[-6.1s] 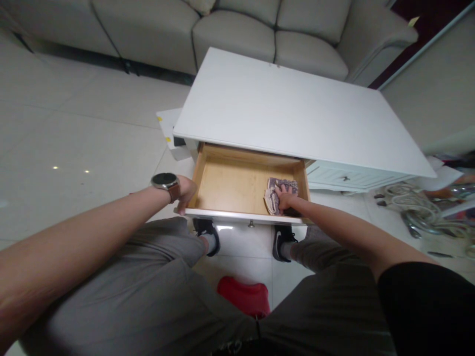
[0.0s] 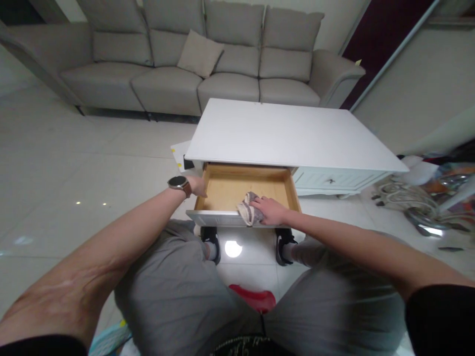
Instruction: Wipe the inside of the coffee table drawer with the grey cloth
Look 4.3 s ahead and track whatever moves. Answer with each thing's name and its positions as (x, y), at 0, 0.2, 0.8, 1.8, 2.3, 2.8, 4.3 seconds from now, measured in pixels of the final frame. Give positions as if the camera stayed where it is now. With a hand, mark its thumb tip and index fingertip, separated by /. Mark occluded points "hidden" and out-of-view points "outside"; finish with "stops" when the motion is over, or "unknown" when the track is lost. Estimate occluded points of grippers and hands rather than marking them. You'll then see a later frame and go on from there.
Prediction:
grey patterned cloth: (250, 210) (289, 211) (287, 192) (244, 179) (211, 179) (280, 180) (219, 189)
white-fronted wooden drawer: (248, 196) (248, 197) (250, 186) stops
right hand: (260, 222)/(249, 206) (296, 222)/(284, 207) (296, 198)/(286, 189) (245, 192)/(240, 175) (212, 186)/(202, 185) (289, 191)/(278, 185) (218, 205)/(214, 205)

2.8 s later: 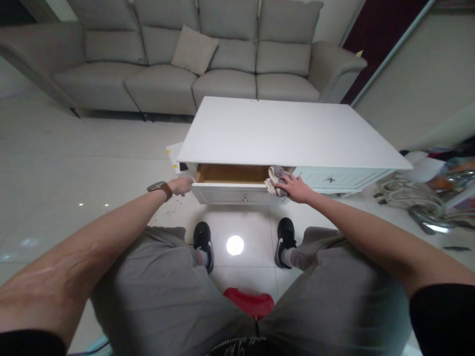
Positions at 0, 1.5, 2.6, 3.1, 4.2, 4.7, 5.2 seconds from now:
grey patterned cloth: (277, 181) (214, 192) (245, 204) (208, 196) (266, 204) (208, 198) (296, 186)
left hand: (192, 191)/(195, 186) (195, 173)/(198, 177) (201, 181)/(202, 186) (203, 171)/(200, 184) (208, 177)/(202, 185) unknown
right hand: (286, 192)/(274, 185) (212, 208)/(209, 208) (241, 217)/(240, 220) (203, 209)/(203, 210) (262, 214)/(261, 216) (207, 210)/(206, 211) (290, 183)/(286, 178)

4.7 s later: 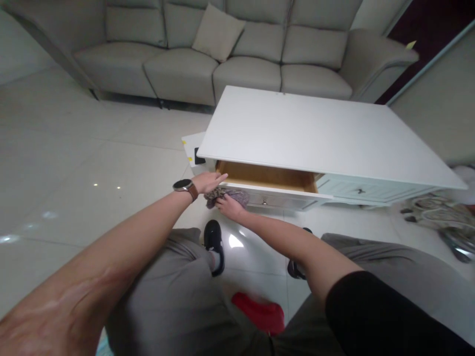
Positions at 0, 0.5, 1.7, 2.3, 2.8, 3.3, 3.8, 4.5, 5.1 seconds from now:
grey patterned cloth: (225, 198) (328, 197) (284, 171) (282, 170) (281, 173) (272, 175) (269, 194) (311, 145) (311, 145)
right hand: (223, 212)/(221, 211) (324, 195)/(319, 188) (295, 165)/(293, 156) (306, 159)/(301, 159) (288, 158)/(280, 157) (283, 181)/(274, 158) (283, 193)/(273, 177) (306, 161)/(307, 162) (299, 195)/(301, 199)

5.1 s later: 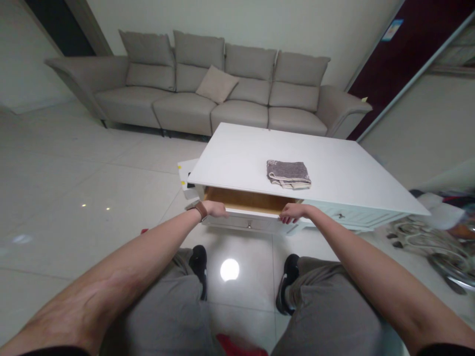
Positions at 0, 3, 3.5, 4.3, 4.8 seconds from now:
left hand: (229, 220)/(224, 217) (224, 206)/(219, 204) (226, 204)/(220, 203) (219, 204)/(215, 199) (221, 203)/(217, 200)
right hand: (280, 220)/(282, 223) (278, 217)/(279, 210) (277, 218)/(279, 207) (283, 220)/(284, 207) (282, 215)/(284, 205)

